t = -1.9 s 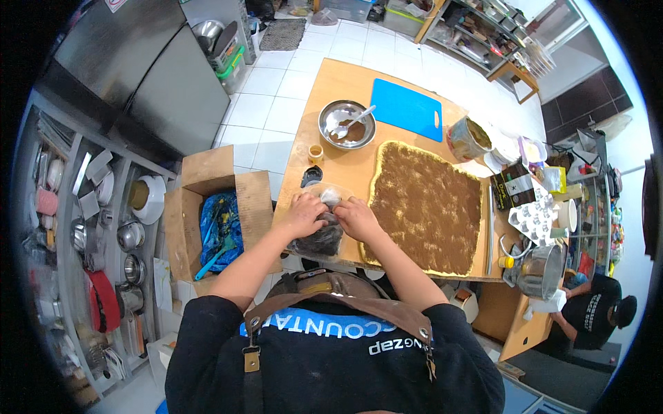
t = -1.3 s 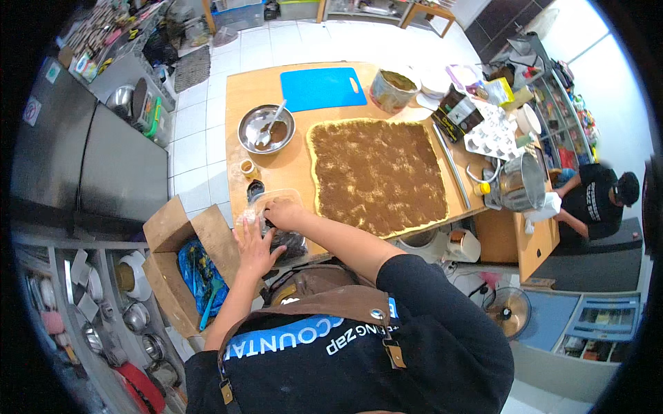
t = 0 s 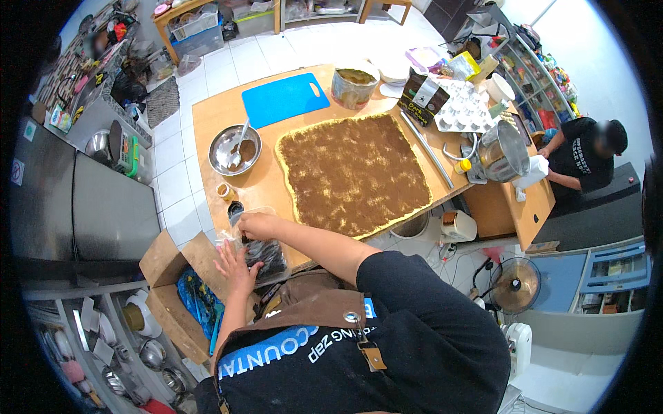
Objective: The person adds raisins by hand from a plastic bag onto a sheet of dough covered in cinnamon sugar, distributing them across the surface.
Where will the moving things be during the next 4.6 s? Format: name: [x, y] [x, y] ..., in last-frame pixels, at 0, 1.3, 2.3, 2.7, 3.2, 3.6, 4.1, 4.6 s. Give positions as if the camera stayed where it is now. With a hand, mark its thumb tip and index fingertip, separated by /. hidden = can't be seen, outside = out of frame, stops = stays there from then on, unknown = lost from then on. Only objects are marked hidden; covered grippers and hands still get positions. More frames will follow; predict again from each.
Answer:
handful of dark raisins: hidden [382, 168] hidden hidden [366, 187] [373, 197] [388, 194] hidden
left hand: [260, 265]/[244, 250] [361, 152]/[380, 141] [373, 154]/[377, 144] [362, 168]/[374, 153] [360, 172]/[369, 164] [366, 184]/[375, 180] [396, 181]/[397, 180] [390, 190]/[391, 188]
right hand: [247, 235]/[245, 233] [397, 153]/[391, 140] [382, 148]/[373, 134] [371, 178]/[361, 160] [383, 180]/[377, 167] [386, 190]/[383, 184] [403, 183]/[403, 181] [415, 193]/[415, 192]

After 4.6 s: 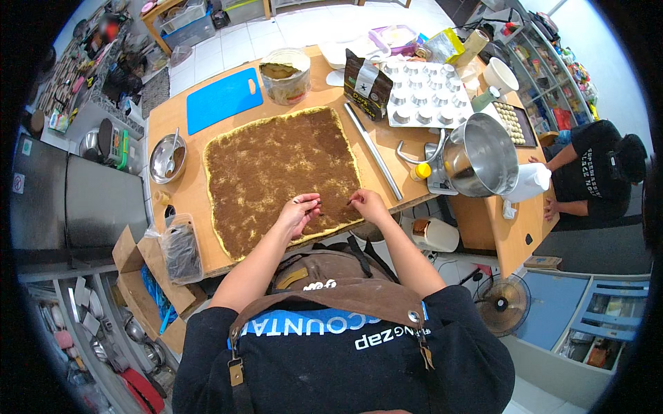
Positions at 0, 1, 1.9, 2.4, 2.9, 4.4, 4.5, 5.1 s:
handful of dark raisins: hidden hidden [276, 219] [222, 239] stops
left hand: [314, 200]/[318, 196] [280, 207]/[285, 211] [279, 202]/[286, 200] [250, 218]/[255, 218] [243, 230]/[249, 224] [260, 222]/[262, 215] [255, 224]/[258, 217] [263, 229]/[259, 226]
right hand: [352, 203]/[353, 201] [330, 209]/[329, 206] [287, 207]/[285, 205] [348, 195]/[345, 192] [288, 216]/[282, 211] [278, 220]/[274, 218] [276, 221]/[272, 219] [298, 193]/[295, 190]

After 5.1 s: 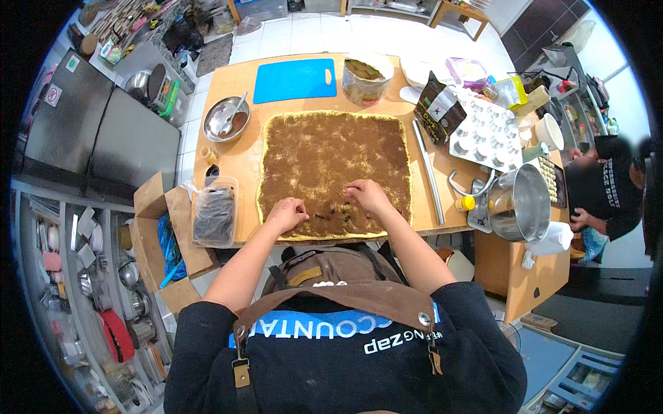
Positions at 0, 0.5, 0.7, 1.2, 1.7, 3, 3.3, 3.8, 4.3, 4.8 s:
clear plastic bag of raisins: [213, 212] [213, 212] [216, 214] [219, 221] [221, 219] [208, 220] [207, 220] [182, 214] stops
handful of dark raisins: hidden hidden hidden hidden hidden [222, 191] [221, 193] [244, 176] [275, 185] [279, 187]
left hand: [307, 216]/[303, 211] [248, 181]/[249, 174] [219, 193]/[220, 189] [230, 213]/[227, 188] [231, 214]/[230, 189] [224, 197]/[228, 192] [224, 192]/[225, 191] [240, 160]/[248, 162] [262, 169]/[269, 174] [266, 171]/[279, 162]
right hand: [352, 191]/[348, 187] [315, 184]/[320, 178] [306, 190]/[312, 184] [347, 232]/[347, 230] [349, 238]/[349, 237] [342, 230]/[342, 227] [339, 228]/[339, 226] [273, 179]/[265, 174] [296, 169]/[284, 160] [304, 173]/[294, 162]

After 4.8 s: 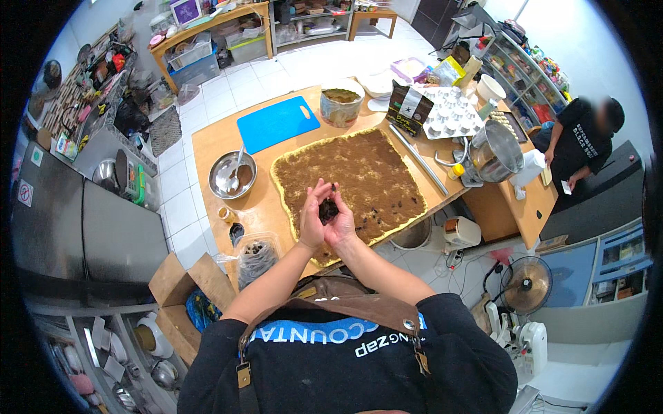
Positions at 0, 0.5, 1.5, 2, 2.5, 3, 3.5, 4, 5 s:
handful of dark raisins: [328, 210] [329, 207] [299, 227] [279, 231] [239, 267] [237, 269] [236, 270] [236, 270] [302, 229]
left hand: [317, 198]/[324, 186] [318, 199]/[322, 187] [290, 213]/[297, 207] [268, 221]/[272, 212] [227, 260]/[228, 251] [226, 262]/[226, 253] [225, 263]/[224, 253] [225, 264]/[225, 253] [289, 216]/[298, 208]
right hand: [342, 192]/[330, 186] [334, 191]/[327, 188] [306, 212]/[306, 198] [331, 189]/[325, 195] [308, 206]/[306, 206] [313, 219]/[312, 218] [313, 239]/[315, 238] [319, 229]/[312, 229] [304, 215]/[295, 213]

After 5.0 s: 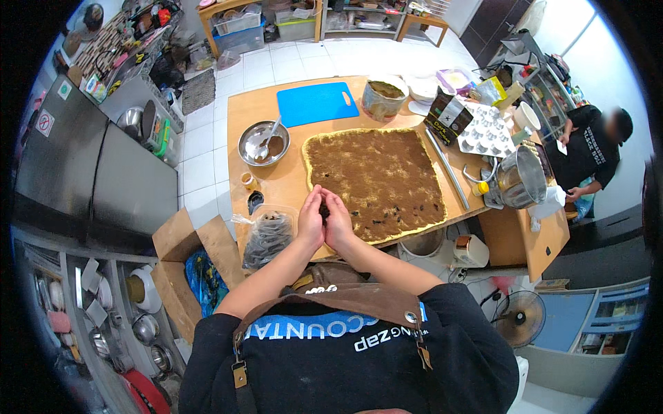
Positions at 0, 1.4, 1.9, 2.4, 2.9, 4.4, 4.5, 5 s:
handful of dark raisins: [324, 210] [325, 211] [276, 224] [253, 238] hidden [308, 250] [310, 248] [322, 236]
left hand: [314, 194]/[324, 188] [320, 198]/[329, 193] [268, 214]/[276, 205] [242, 230]/[246, 219] unknown
right hand: [329, 197]/[320, 193] [354, 184]/[350, 179] [357, 180]/[353, 184] [351, 188]/[352, 189] [397, 180]/[396, 178] [413, 155]/[415, 154] [412, 153]/[414, 152] [422, 167]/[423, 164]

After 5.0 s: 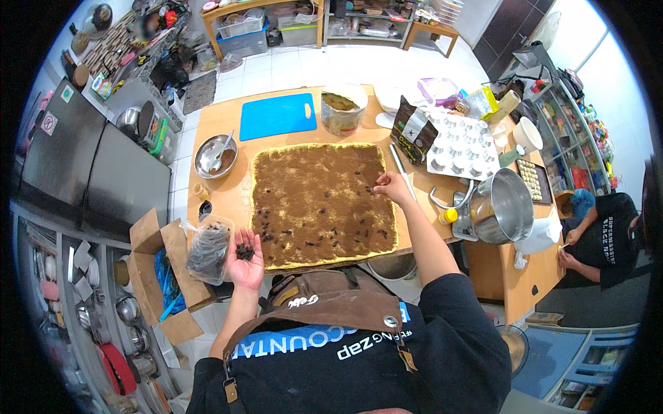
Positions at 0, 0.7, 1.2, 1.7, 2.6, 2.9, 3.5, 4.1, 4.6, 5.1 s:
handful of dark raisins: [245, 252] [251, 250] [317, 236] [322, 230] [303, 243] [308, 244] [315, 240] [319, 238] [313, 235] hidden
left hand: [232, 243]/[236, 232] [239, 241]/[243, 230] [314, 220]/[324, 219] [321, 217]/[329, 214] [305, 228]/[308, 227] [312, 230]/[315, 229] [318, 228]/[322, 224] [323, 228]/[325, 224] [316, 222]/[319, 218] [343, 211]/[344, 209]
right hand: [377, 187]/[379, 184] [382, 196]/[381, 192] [343, 220]/[341, 216] [379, 199]/[375, 194] [314, 235]/[313, 227] [323, 229]/[322, 227] [333, 228]/[330, 221] [339, 224]/[338, 218] [361, 200]/[363, 195] [348, 202]/[352, 196]

